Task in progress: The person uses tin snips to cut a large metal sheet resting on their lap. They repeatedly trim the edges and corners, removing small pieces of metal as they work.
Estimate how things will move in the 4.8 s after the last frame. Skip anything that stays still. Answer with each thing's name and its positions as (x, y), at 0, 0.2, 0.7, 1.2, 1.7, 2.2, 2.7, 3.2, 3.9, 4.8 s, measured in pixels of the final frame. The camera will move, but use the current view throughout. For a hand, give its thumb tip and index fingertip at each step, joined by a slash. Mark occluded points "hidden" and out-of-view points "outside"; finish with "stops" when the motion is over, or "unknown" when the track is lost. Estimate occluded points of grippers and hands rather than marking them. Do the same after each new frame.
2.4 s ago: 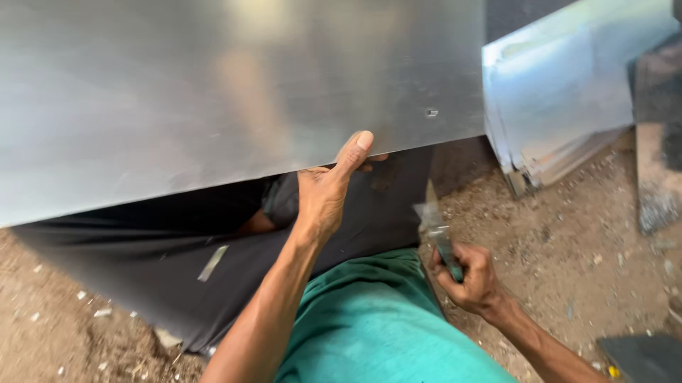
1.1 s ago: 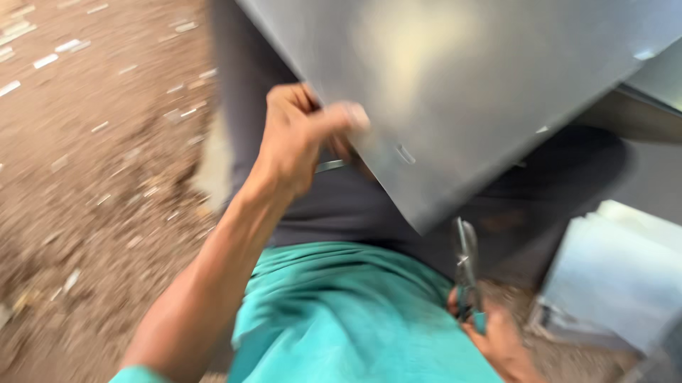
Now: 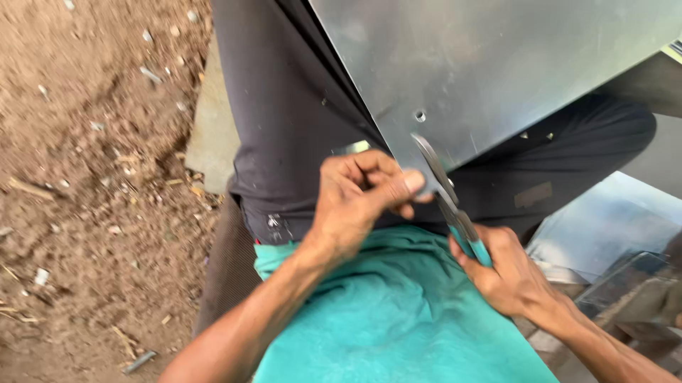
large metal sheet: (480, 64) (503, 66) (520, 65) (509, 42) (344, 89) (297, 99) (580, 69) outside (616, 73) (558, 76)
teal-handled tin snips: (453, 207) (470, 205) (471, 202) (505, 258) (455, 208) (424, 178) (526, 224) (630, 254) (592, 232) (491, 204)
small rectangular metal offcut: hidden (433, 167) (431, 183) (424, 145) hidden hidden hidden hidden hidden hidden
left hand: (416, 177)/(415, 185) (432, 183)/(427, 191) (437, 207)/(426, 210) (421, 183)/(428, 170) (324, 149)/(338, 134) (291, 164)/(305, 134) (471, 159)/(459, 129) (599, 201)/(594, 193) (555, 202)/(554, 195) (458, 147)/(448, 147)
right hand: (466, 262)/(465, 256) (477, 265)/(463, 245) (478, 250)/(483, 252) (491, 289)/(489, 280) (487, 267)/(449, 233) (466, 221)/(450, 202) (483, 287)/(460, 257) (489, 303)/(482, 256) (472, 269)/(464, 256) (482, 246)/(479, 241)

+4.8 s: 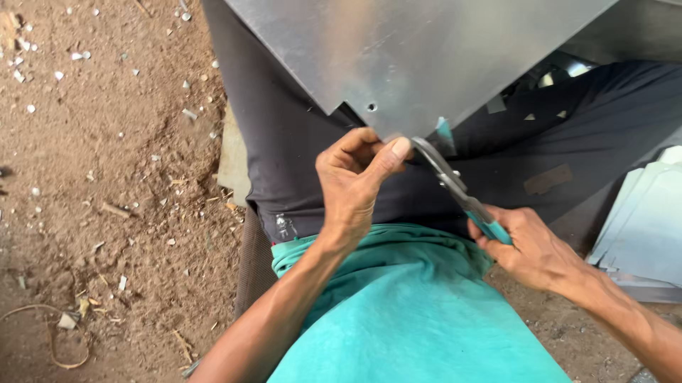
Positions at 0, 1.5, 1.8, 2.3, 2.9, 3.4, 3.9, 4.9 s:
large metal sheet: (410, 53) outside hidden hidden hidden hidden hidden hidden
teal-handled tin snips: (464, 197) hidden hidden hidden (393, 222) stops
left hand: (407, 141)/(402, 142) outside outside outside (283, 113)/(289, 83) outside (481, 38)/outside (542, 39)/(647, 27)
right hand: (481, 245)/(479, 239) (615, 54)/(595, 45) outside (530, 82)/(527, 53) (537, 115)/(540, 89) (673, 32)/outside (501, 174)/(505, 138) outside

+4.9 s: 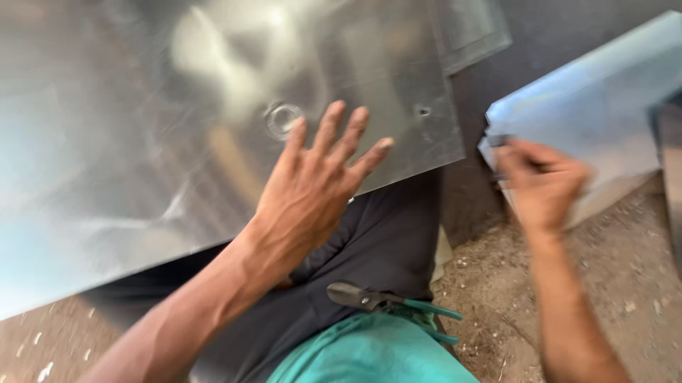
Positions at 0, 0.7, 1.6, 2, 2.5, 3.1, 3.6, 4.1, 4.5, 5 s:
large metal sheet with ring dimple: (213, 117) (229, 123) (286, 143) (283, 163) (288, 168) (302, 174) (253, 185) (281, 182) (277, 183) (256, 172)
teal-handled tin snips: (386, 303) (386, 303) (386, 303) (480, 272) (408, 251) (413, 239) (429, 249) (444, 238) (436, 233) (430, 208)
small dark metal scribe: (499, 141) (413, 168) hidden hidden hidden hidden hidden hidden hidden hidden
left hand: (332, 180)/(384, 136) (348, 177)/(388, 124) (389, 178)/(393, 173) (205, 310)/(208, 304) (288, 321)/(290, 294) (271, 309)/(263, 271) (357, 208)/(365, 194) (383, 200)/(385, 187) (385, 212)/(387, 200) (385, 219)/(388, 210)
right hand: (480, 143)/(486, 129) (414, 185)/(419, 181) (475, 328)/(460, 284) (502, 308)/(496, 299) (462, 308)/(433, 280) (463, 279)/(459, 263) (436, 336)/(405, 297) (429, 307)/(413, 286) (413, 295)/(402, 281) (410, 273)/(405, 266)

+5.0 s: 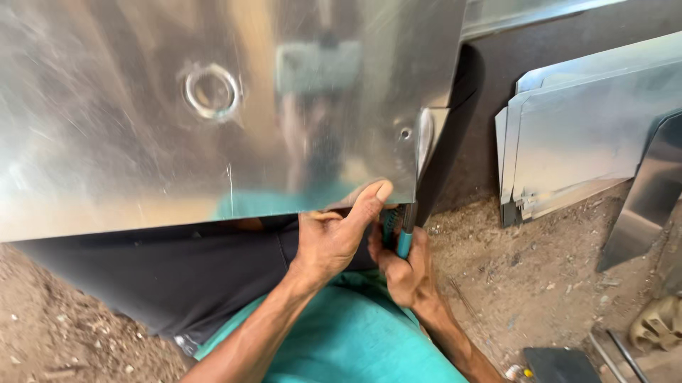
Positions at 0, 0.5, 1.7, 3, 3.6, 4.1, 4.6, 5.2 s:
large metal sheet with ring dimple: (224, 109) (213, 104) (256, 85) (193, 176) (221, 153) (213, 114) (256, 105) (230, 116)
teal-handled tin snips: (413, 191) (424, 241) (431, 197) (344, 227) (385, 230) (411, 198) (445, 187) (443, 194)
left hand: (380, 200)/(382, 190) (416, 132)/(409, 121) (427, 150)/(429, 138) (234, 264)/(211, 224) (225, 235)/(215, 217) (372, 148)/(378, 136) (391, 141)/(381, 125) (292, 151)/(310, 138)
right hand: (388, 257)/(383, 249) (418, 295)/(414, 291) (395, 266)/(381, 248) (391, 267)/(396, 256) (428, 271)/(428, 259) (402, 275)/(387, 250) (429, 252)/(419, 244) (455, 261)/(432, 235)

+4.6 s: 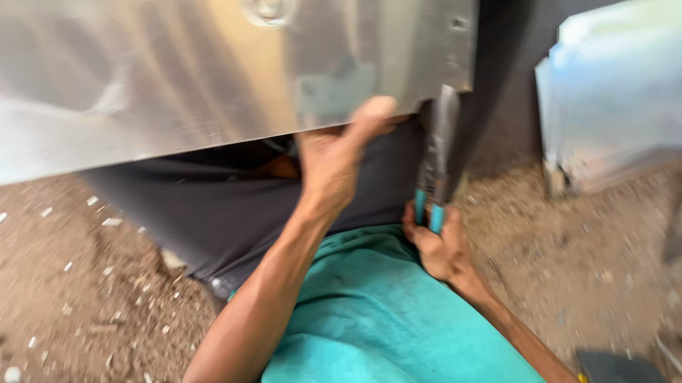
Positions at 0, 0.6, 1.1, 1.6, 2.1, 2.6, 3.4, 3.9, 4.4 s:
large metal sheet with ring dimple: (224, 72) (198, 87) (184, 93) (186, 88) (155, 102) (106, 44) (62, 25) (66, 115) (58, 198)
teal-handled tin snips: (437, 165) (432, 172) (408, 150) (393, 150) (369, 157) (392, 193) (394, 172) (456, 165) (298, 188)
left hand: (372, 110)/(363, 95) (265, 123)/(287, 110) (263, 112)/(283, 94) (289, 111)/(298, 98) (339, 108)/(342, 94) (320, 96)/(318, 88) (273, 172)/(257, 114) (136, 215)/(149, 204) (148, 231)/(180, 211)
right hand: (420, 234)/(411, 226) (446, 241)/(423, 216) (450, 214)/(432, 192) (412, 224)/(388, 184) (327, 243)/(320, 225) (398, 236)/(399, 225) (406, 214)/(394, 192) (446, 219)/(438, 201) (359, 241)/(344, 212)

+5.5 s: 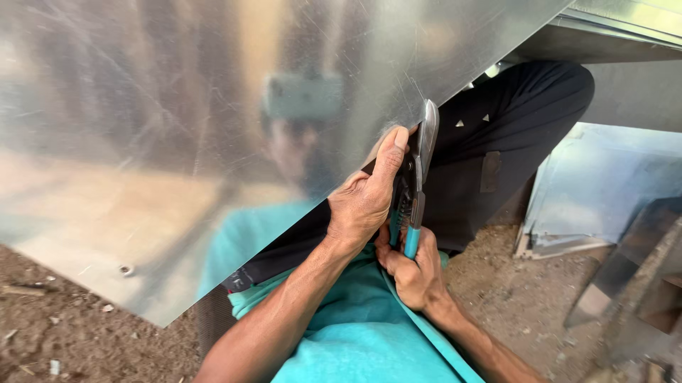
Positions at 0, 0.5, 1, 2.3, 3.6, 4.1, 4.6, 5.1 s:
large metal sheet with ring dimple: (224, 117) (219, 95) (211, 100) (352, 82) (362, 67) (379, 47) (408, 63) (431, 72)
teal-handled tin snips: (416, 181) (440, 251) (436, 261) (436, 261) (436, 261) (436, 261) (482, 273) (489, 246)
small dark metal scribe: hidden hidden hidden (499, 154) (509, 133) hidden hidden hidden
left hand: (396, 151)/(400, 142) (405, 126)/(400, 119) (408, 217)/(417, 195) (406, 189)/(405, 205) (422, 181)/(413, 205) (358, 118)/(345, 141) (497, 184)/(486, 184) (508, 195)/(493, 180)
right hand: (391, 257)/(385, 247) (455, 288)/(462, 289) (447, 135)/(439, 113) (512, 183)/(523, 173) (527, 151)/(519, 143) (466, 310)/(485, 268) (463, 323)/(453, 303) (479, 302)/(462, 288)

